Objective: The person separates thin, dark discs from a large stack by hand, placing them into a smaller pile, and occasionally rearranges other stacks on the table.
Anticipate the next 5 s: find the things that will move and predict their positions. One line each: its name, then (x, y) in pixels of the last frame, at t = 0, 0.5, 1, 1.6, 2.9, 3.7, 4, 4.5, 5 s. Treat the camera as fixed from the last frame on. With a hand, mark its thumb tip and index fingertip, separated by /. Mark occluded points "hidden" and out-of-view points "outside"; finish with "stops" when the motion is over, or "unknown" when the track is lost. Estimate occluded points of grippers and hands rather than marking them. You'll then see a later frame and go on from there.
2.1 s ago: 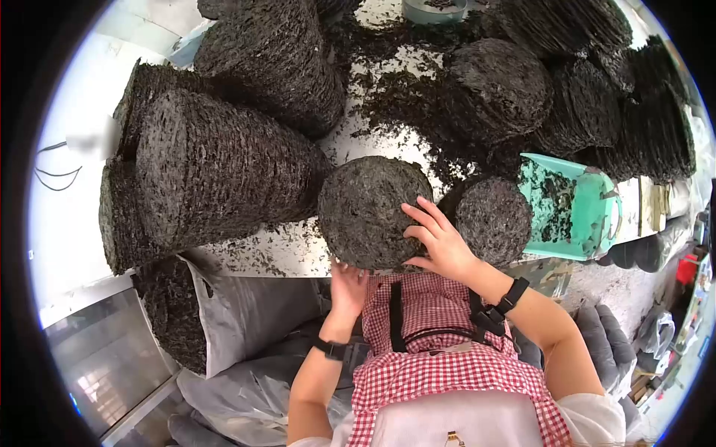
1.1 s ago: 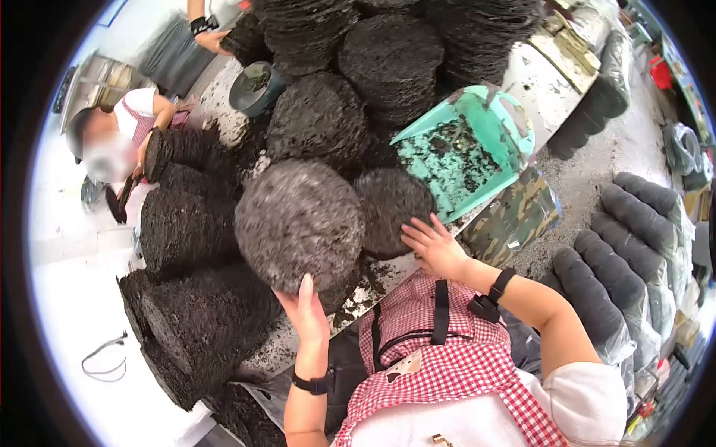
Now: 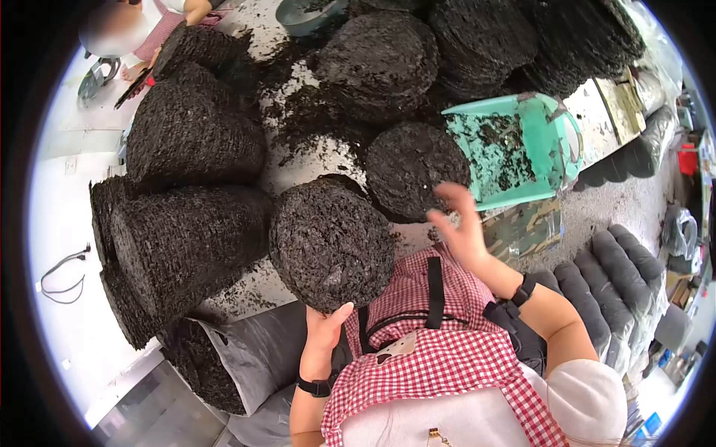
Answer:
short stack of dark seaweed discs: (331, 246) (373, 223) (377, 222) (335, 239) (341, 242) (340, 240) (332, 244) (335, 251) (301, 224)
left hand: (350, 306)/(330, 271) (398, 267)/(364, 237) (407, 266)/(366, 236) (368, 289)/(343, 255) (375, 294)/(353, 263) (375, 294)/(349, 260) (360, 299)/(334, 267) (362, 293)/(344, 265) (339, 273)/(315, 252)
right hand: (433, 214)/(442, 191) (428, 190)/(428, 185) (496, 166)/(492, 159) (401, 263)/(390, 241) (404, 279)/(395, 243) (393, 284)/(387, 261) (459, 203)/(459, 196) (417, 254)/(411, 238) (439, 207)/(440, 203)

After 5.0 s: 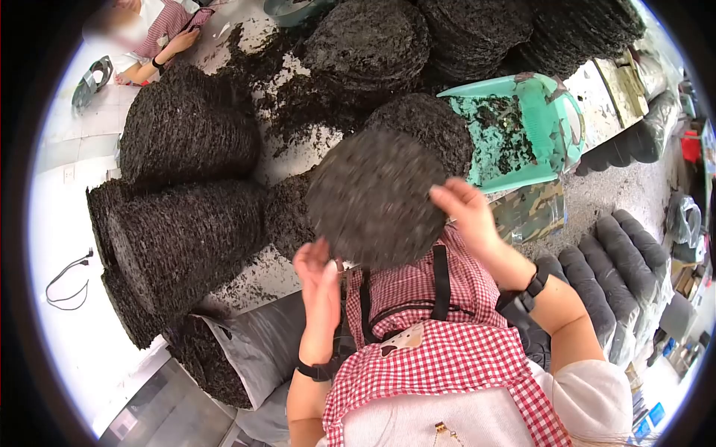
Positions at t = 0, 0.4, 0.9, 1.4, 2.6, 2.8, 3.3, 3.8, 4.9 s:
short stack of dark seaweed discs: (293, 215) (305, 214) (296, 245) (321, 244) (361, 196) (363, 196) (369, 196) (321, 199) (317, 224)
left hand: (333, 264)/(309, 243) (295, 250)/(290, 247) (314, 304)/(296, 266) (335, 308)/(319, 269) (386, 265)/(334, 219) (391, 264)/(332, 214) (402, 264)/(337, 220) (373, 269)/(337, 232) (350, 290)/(322, 252)
right hand: (434, 192)/(436, 188) (451, 193)/(458, 167) (336, 307)/(319, 270) (416, 226)/(433, 191) (453, 209)/(453, 207) (525, 144)/(522, 140) (499, 108)/(492, 106) (375, 275)/(365, 219) (445, 187)/(465, 145)

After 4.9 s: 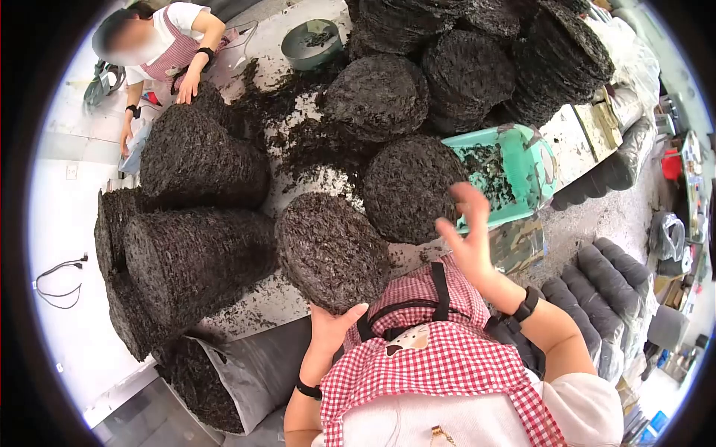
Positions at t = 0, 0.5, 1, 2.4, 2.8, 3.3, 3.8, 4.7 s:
short stack of dark seaweed discs: (332, 253) (332, 252) (330, 253) (327, 254) (322, 245) (322, 245) (300, 245) (316, 261)
left hand: (364, 305)/(339, 275) (365, 311)/(346, 277) (363, 312)/(342, 281) (339, 311)/(316, 270) (408, 259)/(405, 207) (311, 266)/(281, 267) (294, 268)/(299, 256) (342, 314)/(319, 274)
right hand: (442, 223)/(457, 191) (382, 306)/(369, 285) (422, 252)/(427, 226) (488, 200)/(485, 192) (501, 217)/(489, 213) (512, 231)/(500, 228) (389, 257)/(381, 232) (359, 322)/(343, 281)

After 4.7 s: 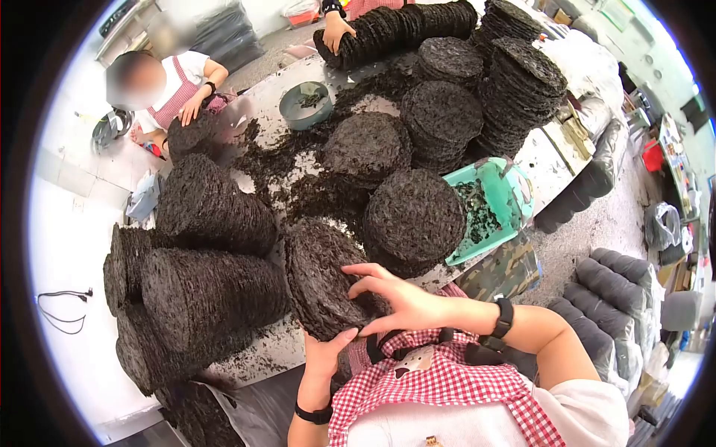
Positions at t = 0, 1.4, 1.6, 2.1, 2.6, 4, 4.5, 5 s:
short stack of dark seaweed discs: (329, 279) (328, 285) (344, 271) (325, 273) (321, 278) (354, 272) (325, 270) (321, 268)
left hand: (354, 331)/(330, 300) (333, 338)/(324, 311) (371, 328)/(353, 301) (354, 332)/(334, 299) (342, 332)/(322, 303) (358, 342)/(341, 311) (325, 336)/(314, 307) (357, 324)/(340, 300)
right hand: (369, 331)/(353, 295) (441, 245)/(452, 215) (378, 322)/(371, 289) (368, 325)/(351, 283) (443, 240)/(447, 212) (472, 229)/(475, 215) (458, 212)/(470, 203) (374, 310)/(356, 272)

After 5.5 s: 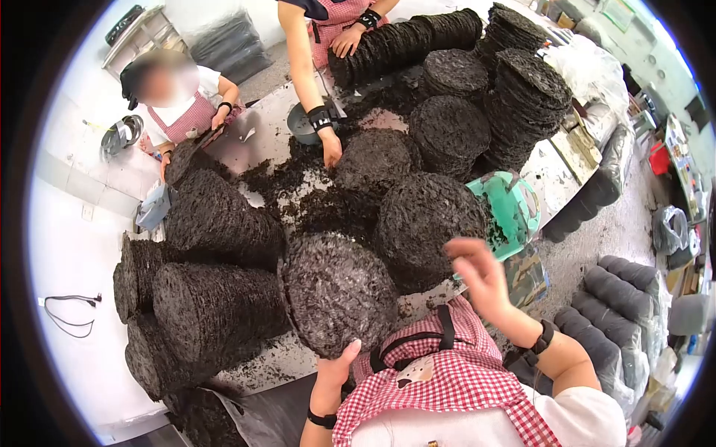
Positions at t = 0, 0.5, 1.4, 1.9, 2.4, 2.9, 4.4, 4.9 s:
short stack of dark seaweed discs: (338, 295) (332, 287) (344, 290) (335, 289) (310, 292) (301, 266) hidden hidden
pile of dark seaweed discs: (431, 228) (431, 228) (431, 228) (431, 228) (431, 228) (431, 228) (341, 306) (341, 305)
left hand: (358, 344)/(345, 319) (367, 337)/(350, 314) (379, 337)/(334, 303) (362, 328)/(340, 302) (301, 337)/(305, 316) (331, 297)/(322, 278) (280, 368)/(302, 346) (274, 359)/(293, 338)
right hand: (456, 269)/(453, 245) (383, 333)/(358, 301) (383, 339)/(375, 310) (385, 329)/(370, 305) (483, 230)/(491, 201) (479, 222)/(488, 197) (420, 230)/(406, 248) (427, 232)/(405, 250)

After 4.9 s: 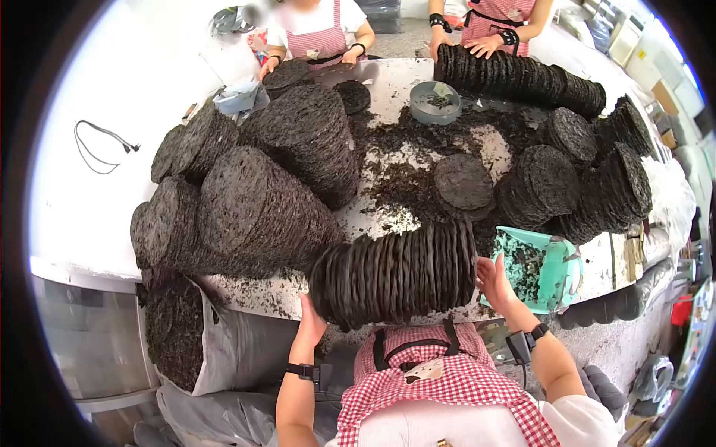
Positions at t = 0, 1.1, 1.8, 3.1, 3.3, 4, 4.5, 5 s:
pile of dark seaweed discs: (394, 275) (416, 213) (510, 106) (512, 122) stops
tall stack of dark seaweed discs: (255, 208) (255, 208) (255, 208) (255, 208) (255, 208) (305, 219) (369, 291) (344, 301)
left hand: (299, 291)/(324, 282) (342, 240)/(350, 234) (527, 105)/(527, 84) (359, 348)/(354, 321) (329, 367)/(324, 343) (243, 250)/(255, 250) (315, 282)/(345, 278) (296, 314)/(315, 309)
right hand: (501, 253)/(470, 258) (495, 207)/(488, 205) (512, 146)/(492, 150) (409, 285)/(397, 287) (289, 303)/(290, 283) (329, 287)/(332, 252) (364, 364)/(382, 327) (475, 309)/(474, 310)

